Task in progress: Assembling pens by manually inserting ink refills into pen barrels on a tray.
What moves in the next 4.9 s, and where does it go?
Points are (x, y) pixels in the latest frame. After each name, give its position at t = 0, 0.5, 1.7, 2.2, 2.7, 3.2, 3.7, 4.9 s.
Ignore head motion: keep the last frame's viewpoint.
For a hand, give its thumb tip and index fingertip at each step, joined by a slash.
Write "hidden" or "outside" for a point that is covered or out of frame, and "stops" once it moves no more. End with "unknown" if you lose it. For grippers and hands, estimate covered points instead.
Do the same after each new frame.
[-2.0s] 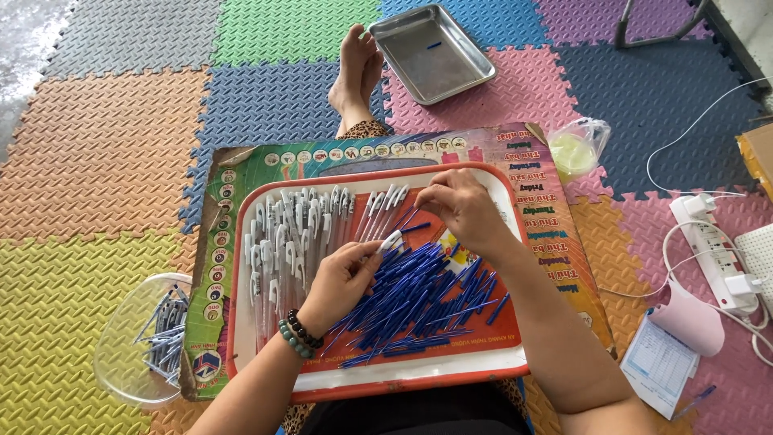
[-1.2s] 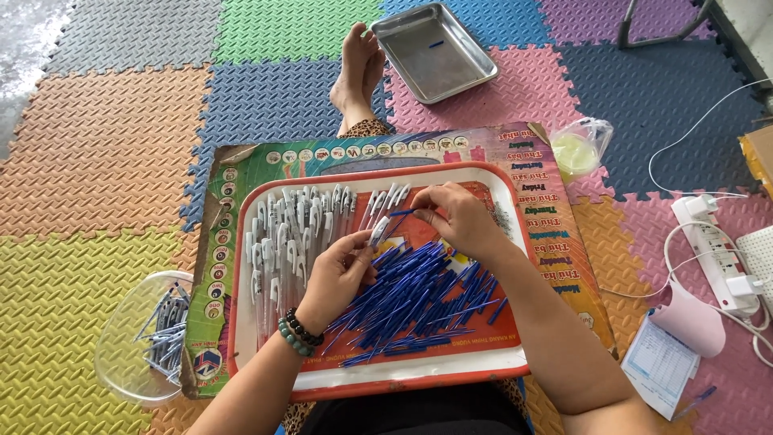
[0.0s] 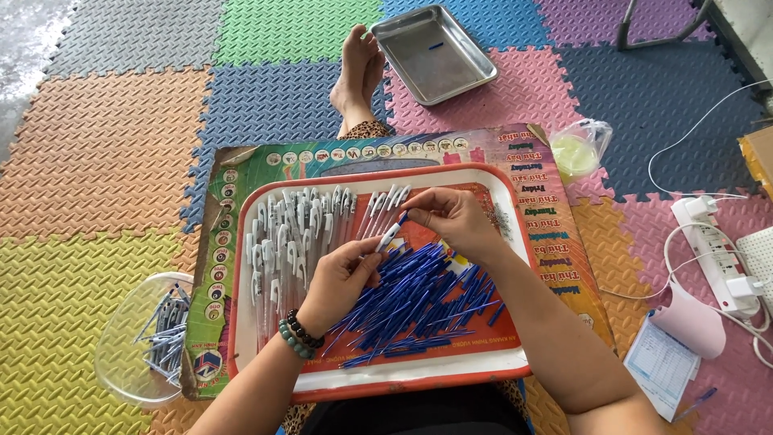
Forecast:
clear pen barrel with white clip: (383, 243) (381, 244) (155, 297) hidden hidden hidden hidden hidden
left hand: (375, 256)/(382, 238) (374, 257)/(380, 241) (157, 312)/(154, 301) (360, 233)/(361, 227) (384, 246)/(383, 235) (384, 256)/(388, 243) (374, 248)/(376, 235) (363, 247)/(364, 230)
right hand: (404, 212)/(398, 204) (400, 222)/(396, 221) (438, 194)/(433, 188) (452, 198)/(457, 198) (428, 185)/(430, 177) (415, 202)/(414, 194) (416, 205)/(411, 201) (433, 191)/(429, 191)

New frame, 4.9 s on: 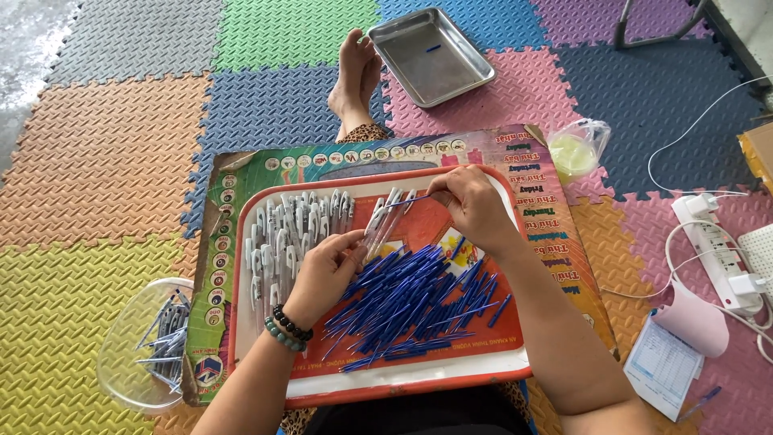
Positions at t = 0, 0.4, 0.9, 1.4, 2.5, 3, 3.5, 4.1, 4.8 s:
clear pen barrel with white clip: (368, 230) (380, 242) (373, 237) (363, 231) (379, 239) stops
blue ink refill: (408, 201) (416, 210) (380, 230) hidden hidden hidden hidden hidden hidden
left hand: (361, 250)/(362, 233) (371, 260)/(376, 245) (368, 252)/(373, 236) (360, 244)/(363, 229) (373, 255)/(377, 239) stops
right hand: (430, 193)/(426, 193) (428, 191)/(429, 183) (402, 218)/(391, 205) (405, 255)/(409, 249) (414, 197)/(415, 187) (405, 207)/(405, 199) (396, 219)/(397, 214) stops

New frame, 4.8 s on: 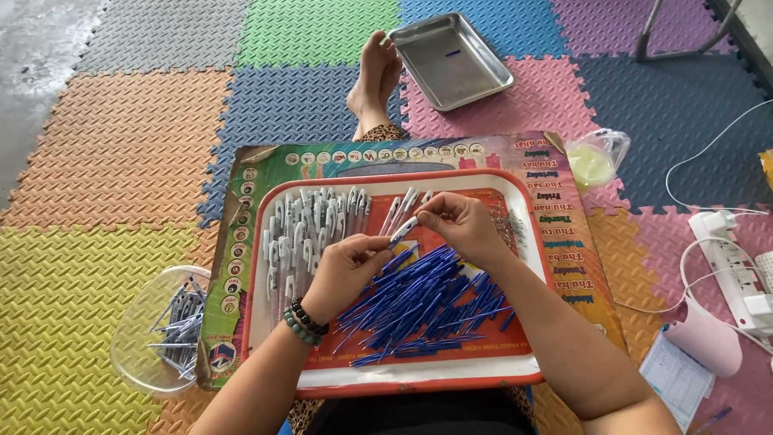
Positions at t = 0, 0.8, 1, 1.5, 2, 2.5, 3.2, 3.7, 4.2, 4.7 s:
clear pen barrel with white clip: (396, 237) (235, 208) (153, 270) hidden hidden hidden hidden hidden hidden hidden
clear pen barrel with white clip: hidden hidden hidden hidden hidden (389, 217) (396, 227) (404, 235) (401, 232) (393, 229)
left hand: (388, 255)/(390, 240) (235, 231)/(229, 209) (160, 290)/(151, 281) (228, 240)/(218, 223) (375, 253)/(374, 237) (387, 240)/(386, 227) (392, 253)/(397, 233) (394, 260)/(401, 237) (392, 259)/(401, 235) (387, 253)/(393, 229)
right hand: (416, 215)/(414, 214) (482, 178)/(482, 171) (493, 186)/(494, 184) (479, 193)/(482, 192) (533, 149)/(535, 137) (566, 144)/(569, 135) (462, 174)/(469, 166) (422, 209)/(425, 199) (419, 213)/(415, 203) (411, 258)/(410, 249)

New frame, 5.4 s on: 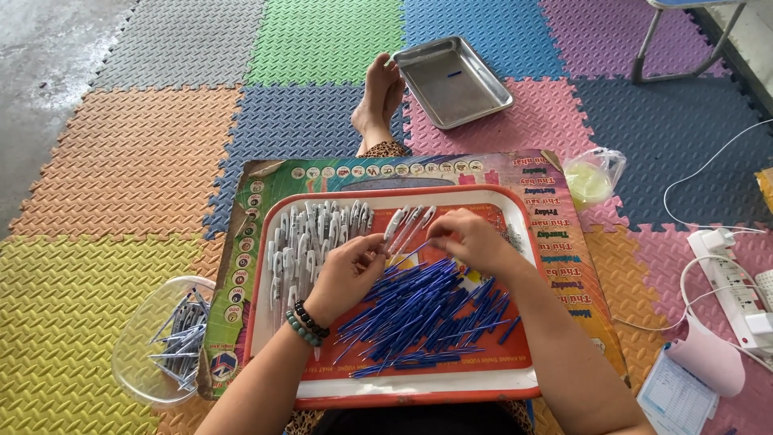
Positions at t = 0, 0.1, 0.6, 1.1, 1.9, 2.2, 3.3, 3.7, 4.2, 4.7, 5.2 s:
clear pen barrel with white clip: (388, 234) (382, 231) (391, 240) (393, 243) (397, 248) (399, 249) (400, 250) (400, 254) (399, 249) stops
blue ink refill: (414, 250) (422, 241) (443, 211) (451, 194) (445, 206) (425, 223) hidden hidden hidden hidden hidden
left hand: (383, 259)/(388, 236) (376, 256)/(381, 235) (384, 265)/(390, 240) (387, 267)/(393, 246) (384, 270)/(394, 247) (387, 272)/(396, 250) (388, 273)/(397, 250) (388, 273)/(399, 254) (387, 267)/(397, 245) (384, 261)/(395, 244) (382, 261)/(393, 246)
right hand: (427, 242)/(427, 239) (437, 227)/(435, 223) (475, 184)/(476, 185) (489, 175)/(488, 178) (478, 182)/(482, 183) (436, 212)/(436, 207) (434, 230)/(432, 224) (430, 228)/(430, 220) (439, 213)/(437, 214) (438, 220)/(429, 216) (427, 230)/(425, 238)

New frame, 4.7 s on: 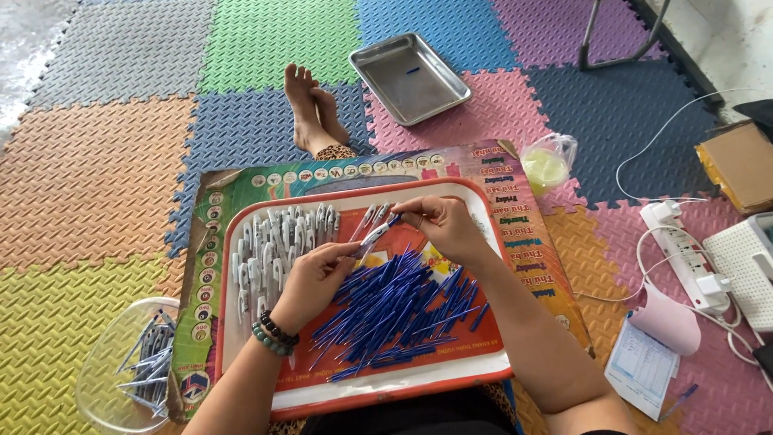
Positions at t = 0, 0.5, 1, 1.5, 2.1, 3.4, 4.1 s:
clear pen barrel with white clip: (367, 240) (365, 244) (365, 247) (369, 248) (136, 293) hidden hidden
left hand: (351, 261)/(361, 243) (350, 261)/(359, 245) (350, 262)/(359, 249) (353, 265)/(360, 251) (141, 322)/(137, 308) (354, 262)/(360, 252) (353, 265)/(361, 253)
right hand: (400, 215)/(391, 212) (391, 225)/(390, 234) (389, 225)/(394, 238) (391, 222)/(405, 247) (409, 232)/(413, 228) (399, 213)/(397, 207) (403, 221)/(397, 206)

